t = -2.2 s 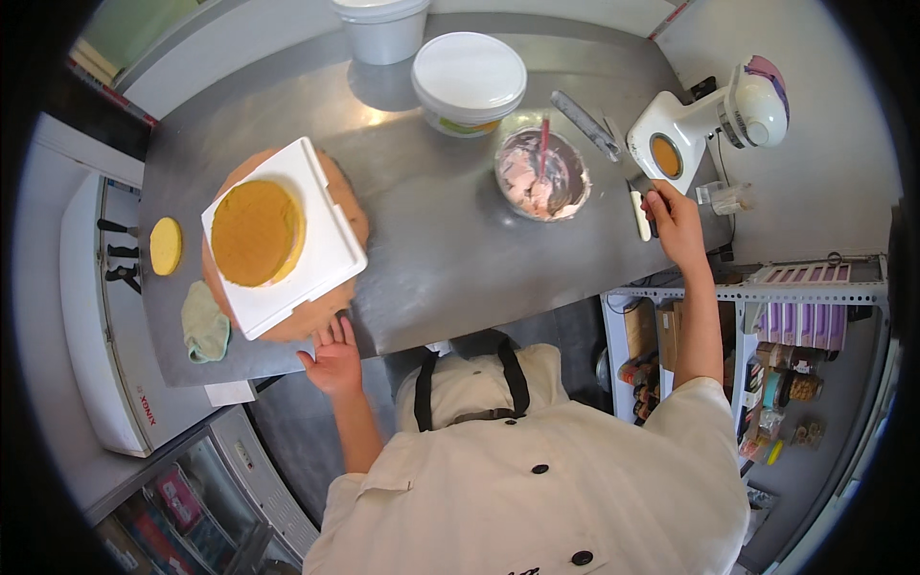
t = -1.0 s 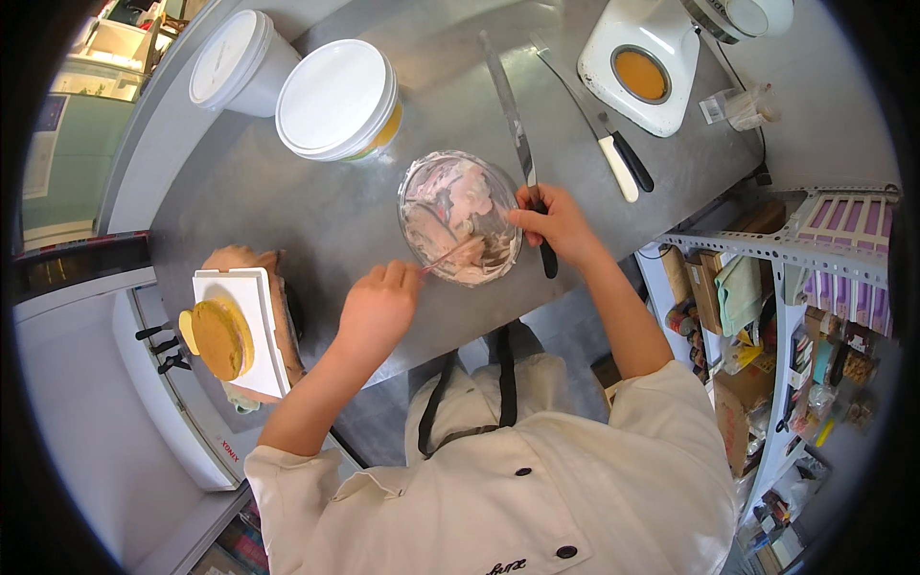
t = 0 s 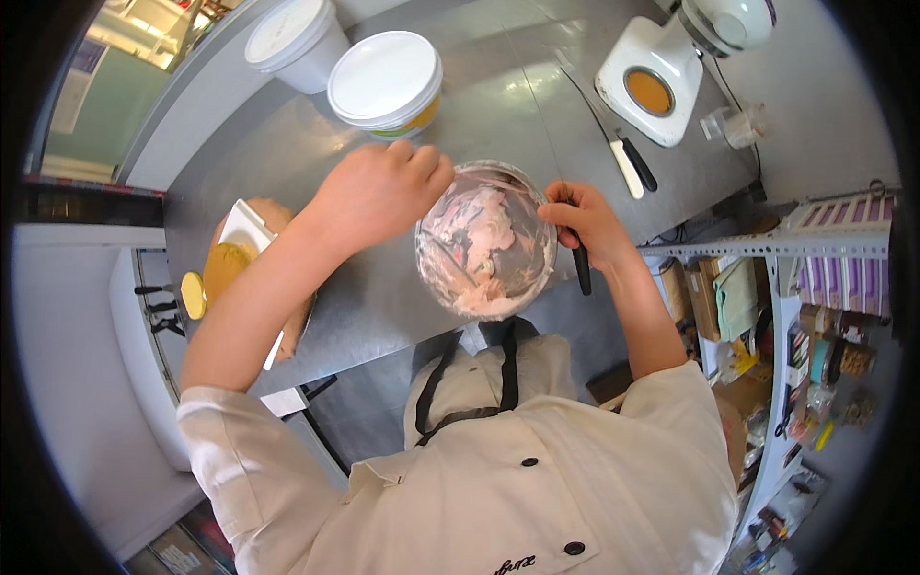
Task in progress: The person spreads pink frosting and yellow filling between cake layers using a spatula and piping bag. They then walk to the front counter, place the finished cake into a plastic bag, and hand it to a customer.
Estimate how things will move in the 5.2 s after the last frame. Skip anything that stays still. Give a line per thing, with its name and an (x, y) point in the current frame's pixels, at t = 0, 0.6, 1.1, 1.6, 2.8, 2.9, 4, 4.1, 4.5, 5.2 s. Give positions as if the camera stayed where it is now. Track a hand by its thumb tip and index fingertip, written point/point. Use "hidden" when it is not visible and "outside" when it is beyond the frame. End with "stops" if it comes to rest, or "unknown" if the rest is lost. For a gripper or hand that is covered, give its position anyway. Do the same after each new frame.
metal mixing bowl: (486, 240) (432, 252) (397, 256) (319, 267) (210, 310) (211, 311) (205, 260) (205, 252) (221, 250) (191, 292)
pink silicone spatula: (443, 218) (384, 212) (401, 278) (315, 252) (274, 271) (254, 257) (325, 294) (284, 291) (248, 301) (305, 275)
black-handled metal palette knife: (566, 194) (521, 197) (483, 145) (430, 111) (297, 119) (298, 115) (318, 108) (322, 95) (343, 112) (303, 182)
left hand: (416, 187)/(410, 183) (341, 255)/(335, 251) (347, 296)/(343, 290) (282, 320)/(273, 319) (213, 329)/(203, 323) (206, 329)/(195, 323) (266, 350)/(280, 364) (239, 349)/(256, 357) (232, 355)/(226, 347) (251, 333)/(251, 338)
right hand: (542, 209)/(552, 212) (491, 212)/(504, 210) (475, 220)/(492, 217) (424, 202)/(439, 194) (309, 217)/(327, 213) (309, 217)/(327, 213) (304, 174)/(325, 179) (309, 167)/(329, 173) (329, 173)/(346, 180) (284, 229)/(307, 233)

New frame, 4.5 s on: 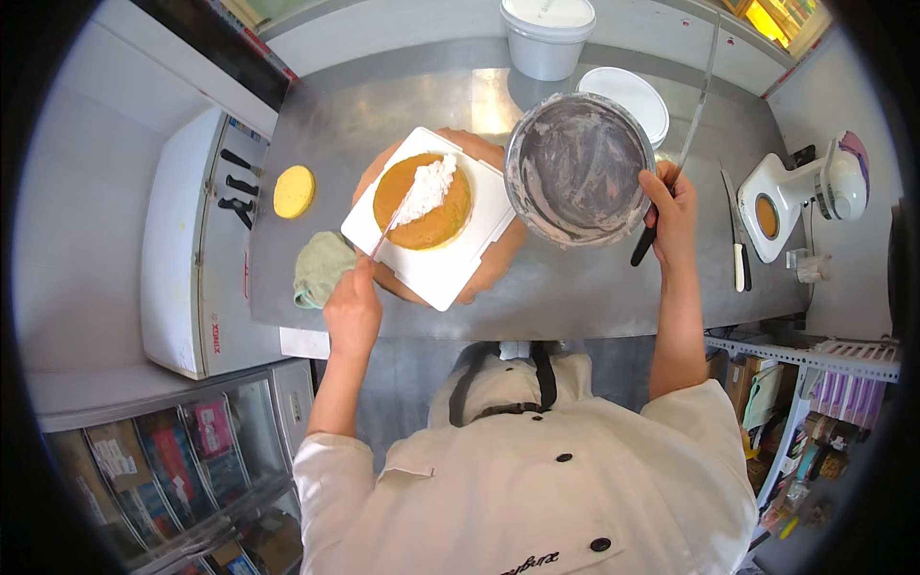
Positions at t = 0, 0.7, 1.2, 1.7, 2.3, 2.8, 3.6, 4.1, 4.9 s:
metal mixing bowl: (579, 170) (554, 181) (562, 157) (626, 134) (610, 161) (548, 161) (550, 203) (591, 246) (619, 233)
pink silicone spatula: (392, 227) (494, 232) (516, 197) (480, 210) (463, 225) (450, 236) (432, 204) (640, 203) (640, 203)
black-handled metal palette knife: (687, 144) (665, 173) (675, 159) (723, 158) (733, 172) (671, 142) (669, 160) (680, 224) (681, 244)
left hand: (365, 275)/(362, 262) (460, 262)/(448, 267) (480, 256)/(489, 232) (448, 265)/(449, 236) (428, 269)/(429, 259) (398, 274)/(418, 279) (340, 245)/(341, 238) (578, 83)/(596, 113) (323, 281)/(314, 266)
right hand: (645, 172)/(650, 185) (618, 192)/(630, 207) (637, 161)/(641, 178) (681, 155)/(683, 172) (677, 185)/(683, 206) (618, 165)/(625, 182) (635, 190)/(638, 204) (659, 241)/(655, 246) (688, 268)/(674, 263)

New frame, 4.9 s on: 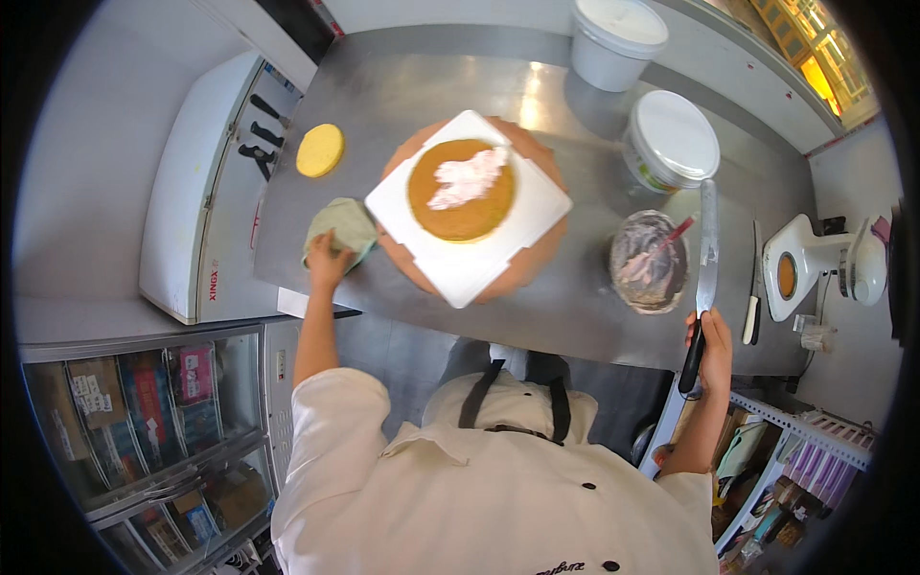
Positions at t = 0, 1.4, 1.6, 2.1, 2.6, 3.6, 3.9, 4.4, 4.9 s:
black-handled metal palette knife: (706, 287) (529, 502) (523, 494) (553, 453) (594, 453) (645, 444) (692, 366) (575, 326) (500, 21)
clear piping bag of cream filling: hidden hidden hidden hidden (622, 178) (566, 402) (347, 326) (547, 293) (464, 222)
stainless steel fridge door: hidden (643, 446) (651, 471) (712, 436) stops
left hand: (334, 248)/(328, 230) (541, 490)/(553, 480) (582, 535)/(605, 528) (596, 428)/(612, 427) (623, 162)/(615, 154) (524, 452)/(516, 451) (369, 408)/(339, 399) (459, 359)/(446, 343) (528, 187)/(465, 188)
right hand: (708, 313)/(694, 305) (518, 502)/(518, 501) (510, 502)/(511, 497) (549, 472)/(549, 465) (589, 470)/(587, 465) (609, 471)/(635, 459) (666, 405)/(669, 396) (512, 286)/(516, 250) (476, 87)/(505, 150)

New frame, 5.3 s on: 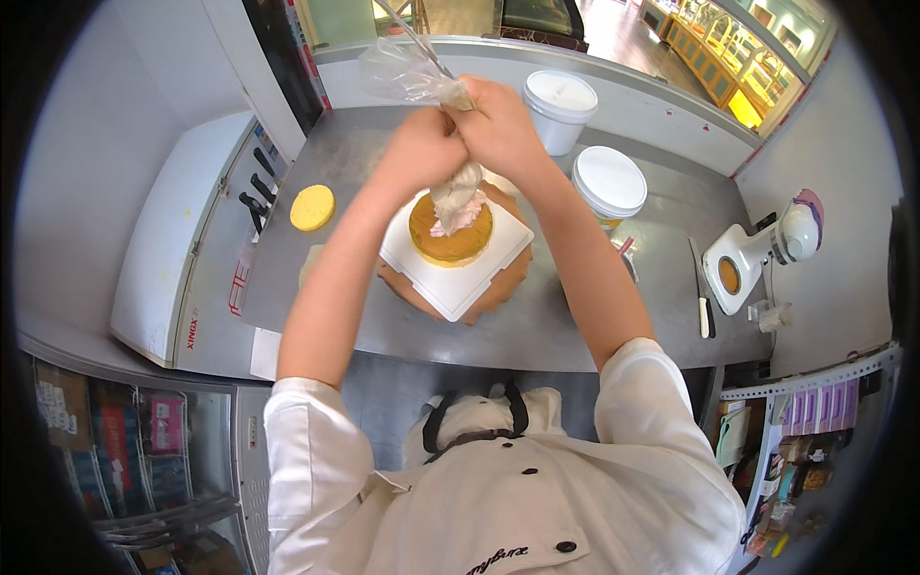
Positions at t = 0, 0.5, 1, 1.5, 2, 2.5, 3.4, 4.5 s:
black-handled metal palette knife: (438, 65) (482, 111) (476, 164) (461, 169) (459, 147) (485, 117) (474, 139) (463, 156)
clear piping bag of cream filling: (456, 151) (463, 155) (459, 150) (443, 141) (435, 129) (450, 126) (447, 131) (436, 141)
left hand: (472, 132)/(464, 136) (476, 153)/(476, 151) (470, 145)/(458, 153) (458, 138)/(444, 151) (454, 142)/(448, 137) (445, 183)/(420, 114) (470, 147)/(477, 137) (451, 147)/(464, 132)
right hand: (454, 106)/(451, 107) (456, 118)/(458, 133) (448, 93)/(454, 133) (440, 84)/(441, 122) (452, 52)/(445, 83) (473, 11)/(476, 47) (465, 54)/(468, 85) (461, 69)/(457, 97)

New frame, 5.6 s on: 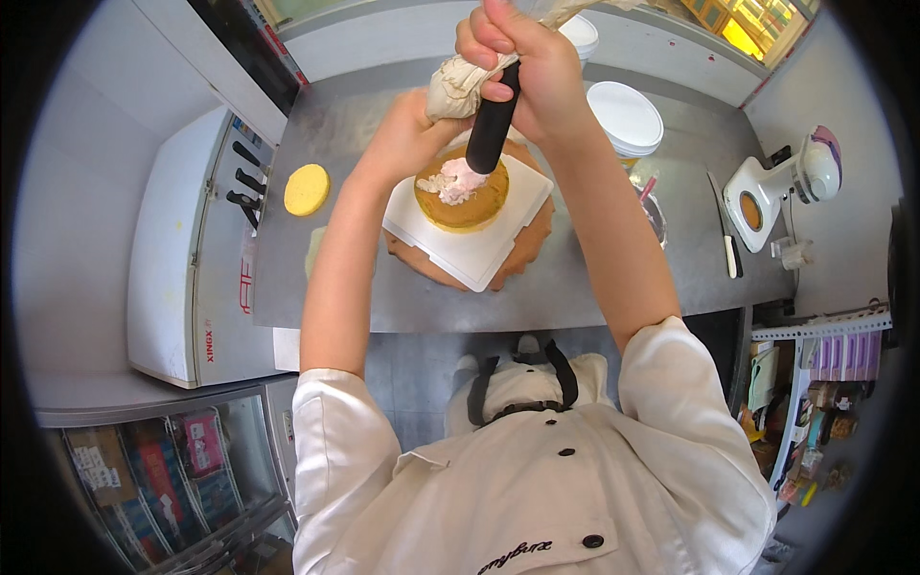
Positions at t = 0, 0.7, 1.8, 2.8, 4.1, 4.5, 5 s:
black-handled metal palette knife: (496, 108) (506, 117) (506, 124) (463, 89) (472, 79) (485, 93) (487, 103)
clear piping bag of cream filling: (456, 89) (466, 95) (473, 98) (437, 73) (416, 68) (444, 75) (456, 80)
left hand: (472, 117)/(483, 99) (505, 108)/(508, 94) (507, 100)/(504, 89) (462, 69)/(459, 55) (443, 88)/(452, 64) (465, 94)/(477, 84) (490, 98)/(487, 77)
right hand: outside/(501, 37) (504, 4)/(501, 38) (509, 20)/(504, 49) outside/(456, 17) outside/(443, 24) outside/(471, 30) (461, 3)/(476, 43)

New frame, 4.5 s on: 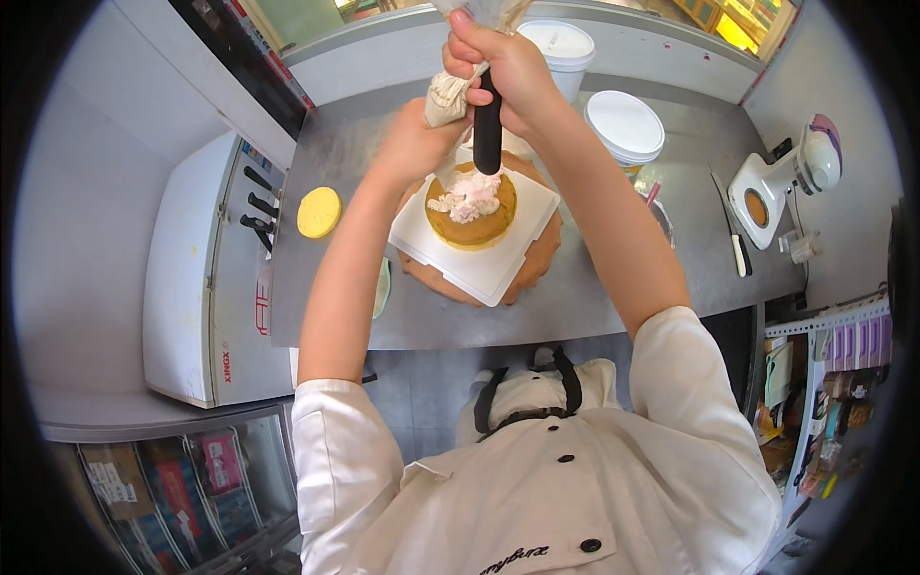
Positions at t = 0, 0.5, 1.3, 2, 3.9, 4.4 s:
black-handled metal palette knife: (487, 115) (490, 124) (486, 130) (481, 142) (582, 503) (588, 491)
clear piping bag of cream filling: (447, 99) (459, 102) (453, 107) (451, 120) (616, 340) (598, 242)
left hand: (469, 116)/(479, 104) (492, 118)/(489, 97) (491, 109)/(482, 96) (478, 123)/(476, 108) (618, 359)/(613, 354) (588, 256)/(595, 240)
right hand: (450, 15)/(470, 54) (459, 28)/(476, 66) (453, 27)/(461, 58) (451, 46)/(460, 75) (591, 490)/(588, 488) (588, 486)/(586, 484)

